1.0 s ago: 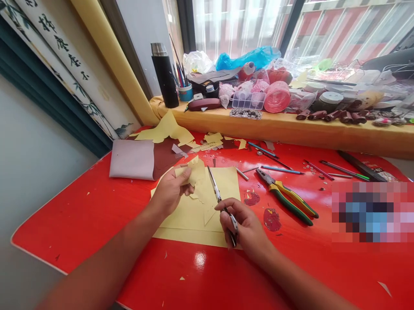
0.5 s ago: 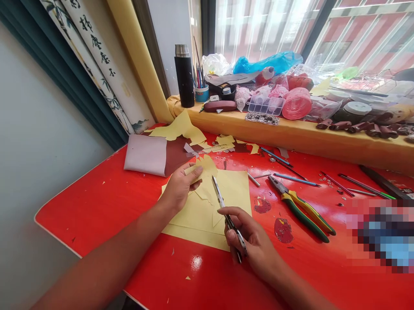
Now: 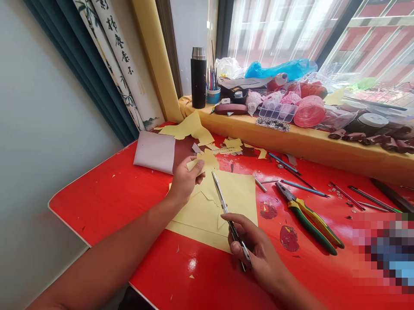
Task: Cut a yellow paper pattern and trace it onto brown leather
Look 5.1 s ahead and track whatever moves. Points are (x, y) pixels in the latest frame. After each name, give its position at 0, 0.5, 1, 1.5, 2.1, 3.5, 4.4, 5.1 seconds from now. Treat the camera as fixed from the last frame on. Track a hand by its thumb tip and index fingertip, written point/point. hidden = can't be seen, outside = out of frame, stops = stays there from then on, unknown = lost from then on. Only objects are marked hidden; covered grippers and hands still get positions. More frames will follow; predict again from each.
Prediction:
small yellow paper pattern piece: (206, 162) (205, 161) (213, 168) stops
left hand: (207, 159)/(200, 162) (206, 158)/(198, 160) (214, 166)/(207, 166) (216, 168)/(211, 169) (218, 170)/(214, 172) (219, 170)/(212, 171) (216, 167)/(210, 170) (218, 169)/(210, 175)

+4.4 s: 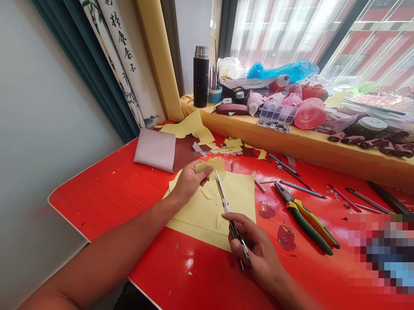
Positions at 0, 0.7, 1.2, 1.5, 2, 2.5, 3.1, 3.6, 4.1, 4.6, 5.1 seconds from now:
metal scissors: (229, 214) (229, 215) (229, 214) (229, 214) (228, 215) (229, 214) (230, 213) (229, 213) (231, 213) (233, 211) (237, 212)
right hand: (231, 234)/(221, 219) (231, 234)/(220, 220) (231, 235)/(221, 220) (229, 232)/(220, 220) (229, 235)/(220, 221) (231, 233)/(222, 219) (231, 231)/(222, 218) (230, 231)/(221, 219) (231, 230)/(223, 218) (233, 227)/(227, 215) (235, 222)/(228, 212)

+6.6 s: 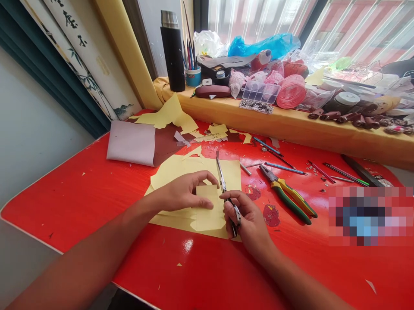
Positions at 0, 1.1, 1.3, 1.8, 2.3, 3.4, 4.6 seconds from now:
metal scissors: (225, 191) (230, 192) (230, 192) (232, 191) (216, 200) (209, 205) (210, 203)
small yellow paper pattern piece: (210, 197) (214, 200) (211, 196) (214, 189) (185, 145) (198, 154) (203, 160)
left hand: (216, 206)/(216, 187) (215, 192)/(212, 193) (214, 185)/(209, 187) (209, 180)/(203, 180) (177, 140)/(173, 140) (190, 150)/(186, 150) (193, 155)/(192, 154)
right hand: (223, 200)/(221, 200) (225, 198)/(227, 203) (226, 198)/(227, 204) (226, 197)/(229, 201) (219, 212)/(213, 207) (212, 227)/(204, 208) (213, 223)/(205, 207)

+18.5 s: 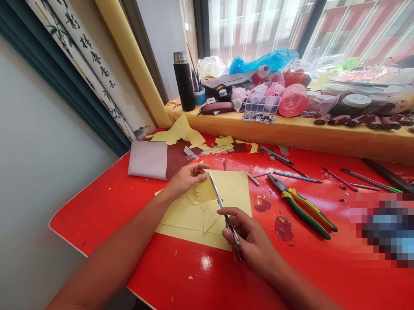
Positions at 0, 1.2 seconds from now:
metal scissors: (224, 213) (234, 202)
small yellow paper pattern piece: (206, 188) (221, 224)
left hand: (210, 176)/(210, 169) (231, 212)/(233, 193)
right hand: (222, 226)/(216, 215) (227, 210)/(231, 215)

